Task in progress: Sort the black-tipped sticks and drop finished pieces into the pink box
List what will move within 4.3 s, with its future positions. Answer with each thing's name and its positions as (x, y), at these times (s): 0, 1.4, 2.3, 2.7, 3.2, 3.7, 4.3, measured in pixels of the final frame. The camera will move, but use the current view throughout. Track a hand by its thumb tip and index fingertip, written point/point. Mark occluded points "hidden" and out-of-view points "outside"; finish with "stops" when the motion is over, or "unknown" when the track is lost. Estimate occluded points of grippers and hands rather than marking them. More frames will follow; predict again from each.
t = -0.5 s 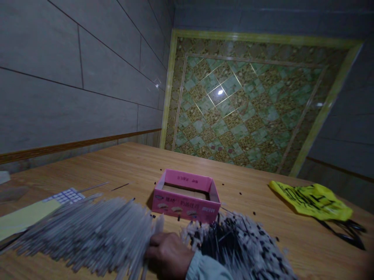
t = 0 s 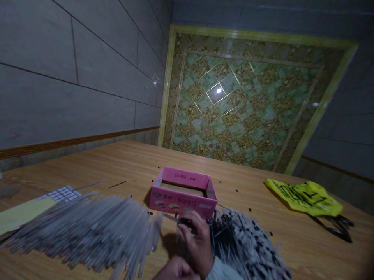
translucent plastic tubes: (174, 219) (173, 236) (168, 238) (170, 235) (175, 239) stops
left hand: (200, 255)/(199, 262) (174, 231)/(177, 231) (167, 229)/(168, 225) (169, 229)/(170, 226) (174, 234)/(175, 232) stops
right hand: (181, 228)/(178, 226) (206, 260)/(206, 259) (203, 279)/(207, 278) outside/(208, 277) (197, 241)/(195, 244) (203, 244)/(197, 247) (187, 238)/(187, 245)

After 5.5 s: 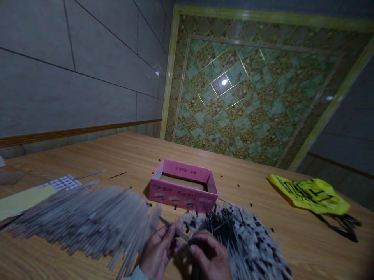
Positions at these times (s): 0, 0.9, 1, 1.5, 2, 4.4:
translucent plastic tubes: (174, 229) (175, 230) (175, 231) (174, 231) (175, 233) (196, 251)
left hand: (177, 227)/(178, 228) (179, 227)/(180, 236) (180, 228)/(181, 236) (181, 228)/(181, 232) (181, 231)/(182, 233) (192, 255)/(195, 274)
right hand: (193, 247)/(191, 244) (193, 242)/(192, 244) (193, 240)/(192, 241) (194, 244)/(190, 240) (193, 240)/(190, 256) (209, 229)/(206, 229)

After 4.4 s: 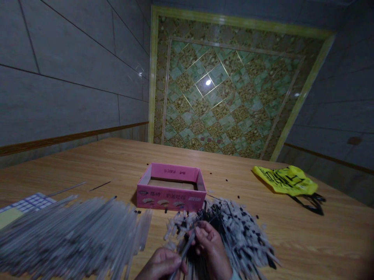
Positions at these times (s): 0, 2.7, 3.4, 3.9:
translucent plastic tubes: hidden (161, 217) (166, 237) (167, 239)
right hand: (197, 227)/(195, 227) (166, 229)/(165, 233) (194, 241)/(193, 243) (193, 263)/(186, 274)

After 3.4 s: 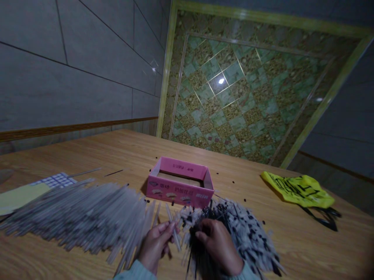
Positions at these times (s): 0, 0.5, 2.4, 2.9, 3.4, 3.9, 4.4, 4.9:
left hand: (174, 223)/(178, 229) (176, 224)/(179, 230) (172, 225)/(172, 223) (171, 226)/(172, 222) (171, 224)/(171, 221) (172, 225)/(173, 222) (173, 225)/(173, 222) (177, 225)/(176, 226)
right hand: (200, 235)/(199, 237) (198, 256)/(191, 265) unknown

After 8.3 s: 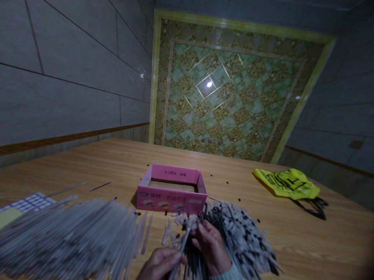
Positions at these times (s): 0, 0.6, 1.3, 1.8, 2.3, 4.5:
right hand: (199, 224)/(197, 224) (199, 226)/(196, 221) (197, 229)/(195, 226) (199, 228)/(195, 217) (199, 227)/(199, 223) (179, 228)/(180, 230)

